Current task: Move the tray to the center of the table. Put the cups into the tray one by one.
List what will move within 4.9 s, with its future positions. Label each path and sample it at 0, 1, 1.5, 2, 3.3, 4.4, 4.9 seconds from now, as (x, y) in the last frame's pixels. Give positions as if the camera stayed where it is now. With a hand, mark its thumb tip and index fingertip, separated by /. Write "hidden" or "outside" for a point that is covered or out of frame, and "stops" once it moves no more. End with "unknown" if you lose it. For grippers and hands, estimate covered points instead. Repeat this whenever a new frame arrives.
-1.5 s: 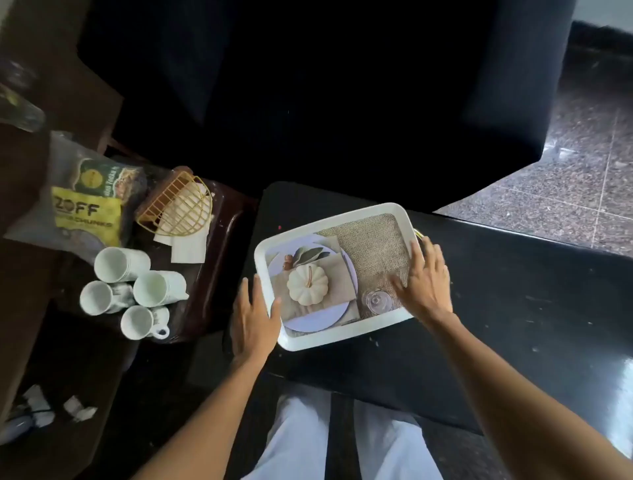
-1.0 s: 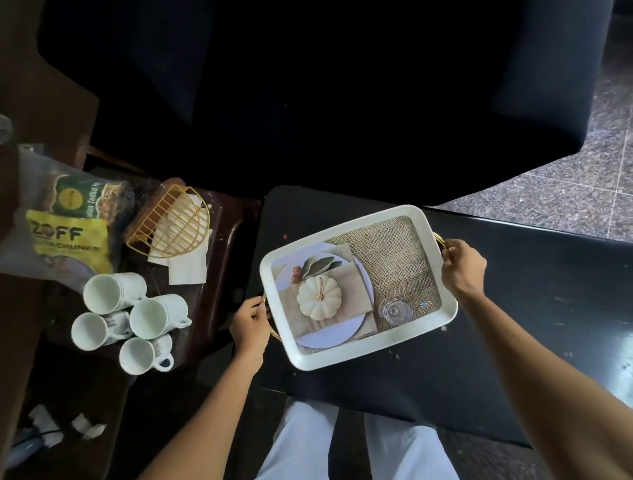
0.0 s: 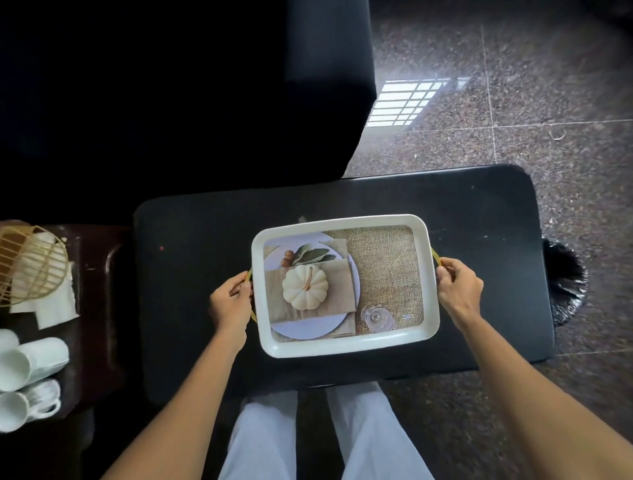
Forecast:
white printed tray with gold handles: (344, 285) (357, 279) (355, 274) stops
small white cup: (26, 406) (26, 406) (26, 406) (26, 406) (158, 383) (291, 329) (283, 334)
left hand: (245, 284)/(243, 273) (237, 298)/(238, 283) (88, 404)/(86, 387) outside (135, 396)/(133, 382) (277, 337)/(278, 333) (199, 354)/(206, 343)
right hand: (445, 268)/(439, 263) (429, 267)/(432, 266) (255, 321)/(255, 299) (52, 428)/(55, 409) (184, 392)/(181, 392) (315, 334)/(312, 331) (273, 341)/(274, 321)

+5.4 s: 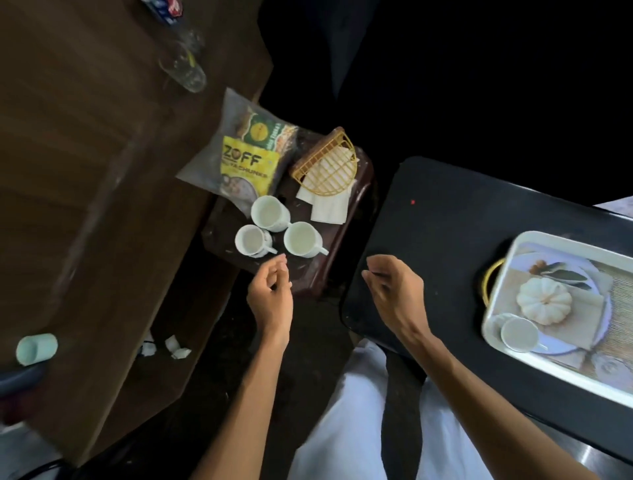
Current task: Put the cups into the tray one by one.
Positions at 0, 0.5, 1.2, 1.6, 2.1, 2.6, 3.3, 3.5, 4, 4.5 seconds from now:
tall white cup: (304, 240) (302, 239) (353, 265) (528, 321) (585, 350) (574, 351) stops
left hand: (281, 267)/(284, 256) (278, 249)/(278, 238) (327, 257)/(336, 248) (499, 311)/(512, 305) (567, 340)/(567, 333) (565, 343)/(566, 336) (561, 328)/(563, 325) (526, 302)/(532, 299) (340, 256)/(347, 246) (217, 238)/(220, 229)
right hand: (365, 274)/(369, 264) (320, 255)/(322, 245) (377, 279)/(376, 278) (561, 341)/(560, 334) (619, 369)/(617, 365) (607, 369)/(605, 367) (608, 374)/(611, 356) (604, 358)/(614, 338) (434, 283)/(440, 265) (285, 252)/(290, 237)

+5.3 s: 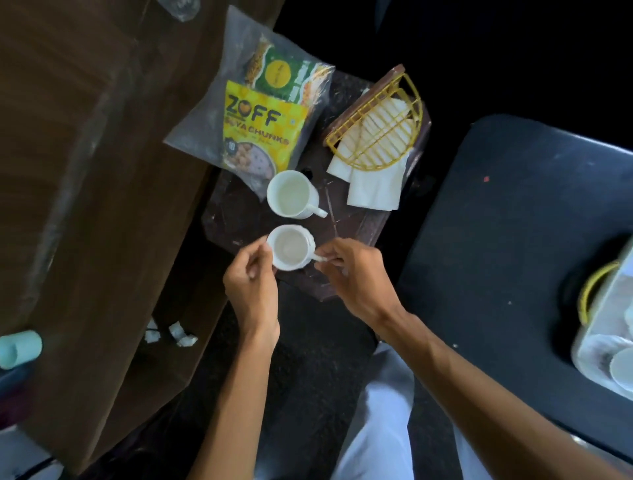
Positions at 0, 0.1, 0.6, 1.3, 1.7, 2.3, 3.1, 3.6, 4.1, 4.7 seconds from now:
small white cup: (291, 247) (316, 259) (569, 301) outside outside outside stops
tall white cup: (293, 195) (293, 195) (293, 195) (293, 195) (293, 195) (293, 195) (293, 195) (293, 195) (302, 198) (427, 243)
left hand: (264, 248)/(268, 237) (289, 259)/(293, 247) (541, 291)/(559, 286) outside (629, 312)/outside (609, 298)/(611, 295) (282, 225)/(288, 213) (248, 199)/(256, 186) (259, 201)/(278, 193) (390, 226)/(412, 227)
right hand: (322, 263)/(320, 256) (350, 275)/(348, 267) (610, 336)/(609, 323) outside outside outside (407, 259)/(408, 237) (316, 219)/(319, 201) (329, 215)/(329, 212) (468, 272)/(467, 263)

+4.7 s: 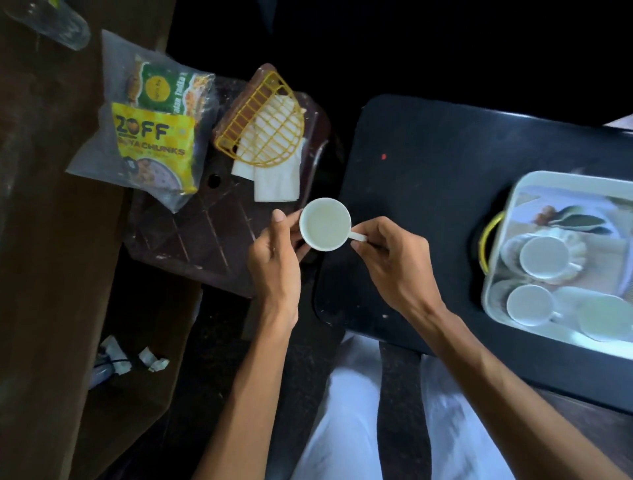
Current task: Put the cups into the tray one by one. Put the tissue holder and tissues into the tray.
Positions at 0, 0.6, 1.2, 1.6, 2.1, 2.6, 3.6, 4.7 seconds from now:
tall white cup: (325, 225) (568, 251) (629, 258) (609, 265) stops
gold wire tissue holder with wooden base: (259, 118) (259, 118) (259, 118) (259, 118) (259, 118) (259, 118) (259, 118) (340, 204)
left hand: (276, 215)/(303, 212) (544, 243)/(544, 243) (610, 251)/(607, 250) (596, 261)/(590, 259) (599, 261)/(590, 257) (565, 254)/(558, 232) (289, 154)/(254, 90) (345, 216)/(317, 183)
right hand: (359, 245)/(355, 236) (609, 271)/(606, 262) outside outside outside outside (303, 206)/(337, 152) (361, 211)/(360, 192)

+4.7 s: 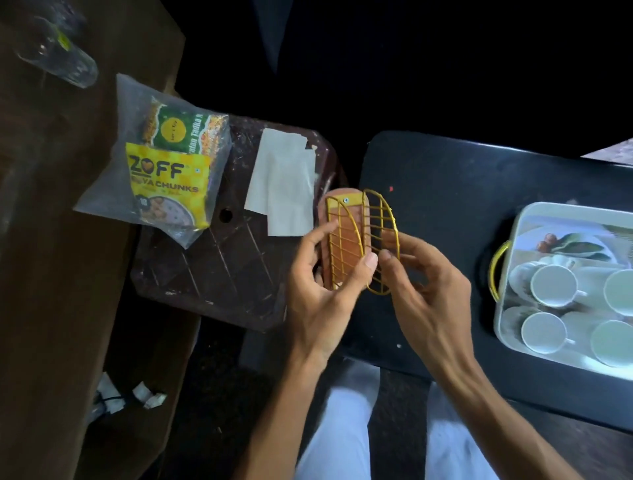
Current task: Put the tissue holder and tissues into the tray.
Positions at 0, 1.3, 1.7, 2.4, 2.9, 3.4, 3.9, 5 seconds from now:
gold wire tissue holder with wooden base: (358, 240) outside outside outside stops
white paper tissues: (284, 182) (284, 182) (284, 182) (284, 182) (284, 182) (284, 182) (289, 187) (523, 262)
left hand: (373, 258)/(340, 224) outside outside outside (390, 230)/(386, 214) (273, 193)/(266, 181) (281, 184)/(255, 168) (492, 232)/(461, 191)
right hand: (387, 253)/(383, 233) outside outside outside (505, 271)/(516, 225) (311, 227)/(327, 170) (291, 219)/(309, 182) (536, 285)/(538, 260)

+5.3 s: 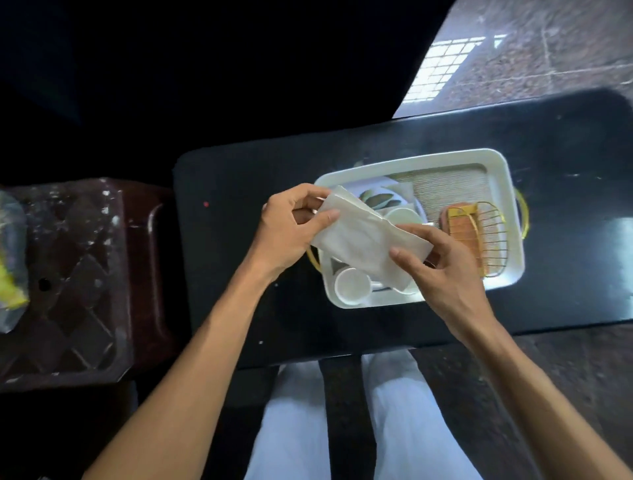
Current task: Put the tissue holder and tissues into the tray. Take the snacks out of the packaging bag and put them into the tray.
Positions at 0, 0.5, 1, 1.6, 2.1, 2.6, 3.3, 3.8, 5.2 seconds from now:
white paper tissues: (368, 239) (517, 225) (487, 238) stops
clear zip bag of snack packets: (12, 262) (12, 262) (12, 262) (12, 262) (12, 262) (12, 262) (3, 245) outside (330, 418)
left hand: (335, 214)/(332, 201) (499, 183)/(504, 176) (479, 202)/(480, 199) (466, 205)/(477, 186) (350, 204)/(341, 180) (75, 259)/(56, 236) outside outside outside
right hand: (395, 249)/(396, 229) (541, 255)/(544, 244) (506, 266)/(514, 254) (501, 256)/(512, 244) (394, 225)/(406, 195) (108, 261)/(117, 198) outside outside outside

